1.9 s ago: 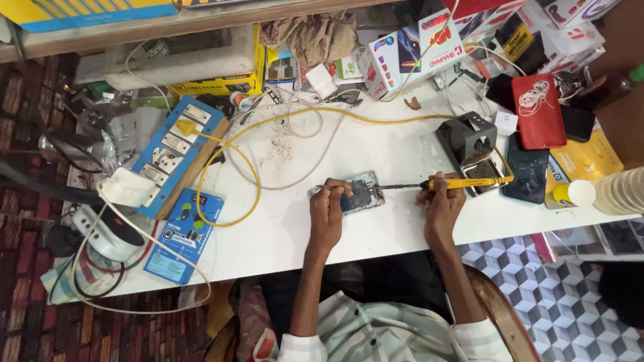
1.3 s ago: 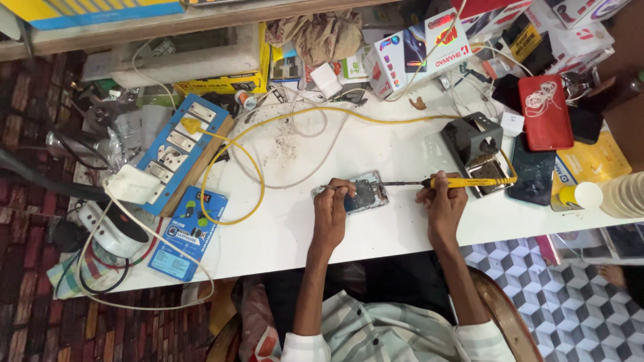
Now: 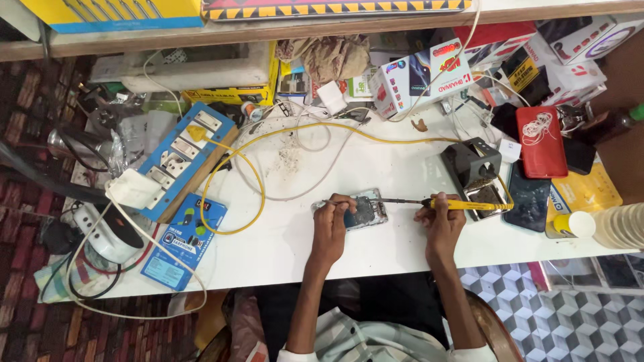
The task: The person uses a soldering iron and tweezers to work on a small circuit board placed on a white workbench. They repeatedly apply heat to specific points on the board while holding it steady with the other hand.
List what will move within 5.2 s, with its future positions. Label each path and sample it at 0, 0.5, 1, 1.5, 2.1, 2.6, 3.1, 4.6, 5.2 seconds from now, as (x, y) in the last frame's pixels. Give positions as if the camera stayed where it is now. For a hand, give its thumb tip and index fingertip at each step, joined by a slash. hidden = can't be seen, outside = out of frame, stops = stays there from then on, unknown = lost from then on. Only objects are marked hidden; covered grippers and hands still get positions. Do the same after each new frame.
yellow soldering iron: (441, 203) (439, 203) (445, 205) (443, 205) (447, 207) (453, 210) (450, 209) (445, 209) (445, 208)
left hand: (344, 199)/(353, 206) (346, 201)/(356, 207) (344, 199)/(354, 206) (344, 199)/(354, 206) (341, 198)/(351, 203) (346, 199)/(354, 205) (334, 189)/(345, 193) (342, 195)/(350, 201) (347, 199)/(355, 208)
right hand: (443, 194)/(433, 199) (441, 194)/(431, 198) (444, 195)/(434, 201) (442, 194)/(431, 200) (451, 197)/(438, 201) (456, 198)/(452, 207) (451, 198)/(444, 209) (441, 198)/(436, 209) (442, 197)/(438, 210)

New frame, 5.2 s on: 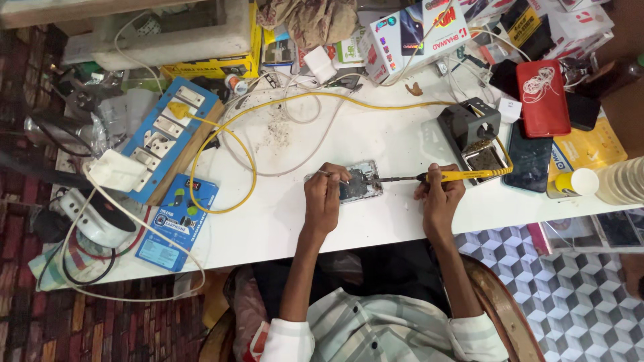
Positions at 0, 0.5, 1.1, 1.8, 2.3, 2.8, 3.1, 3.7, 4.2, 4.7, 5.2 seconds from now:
left hand: (335, 170)/(345, 180) (336, 172)/(346, 179) (342, 171)/(348, 167) (344, 173)/(348, 185) (343, 166)/(347, 171) (341, 169)/(354, 170) (339, 174)/(346, 179) (338, 173)/(347, 179) (343, 174)/(351, 180) (337, 173)/(334, 186) (338, 172)/(341, 185)

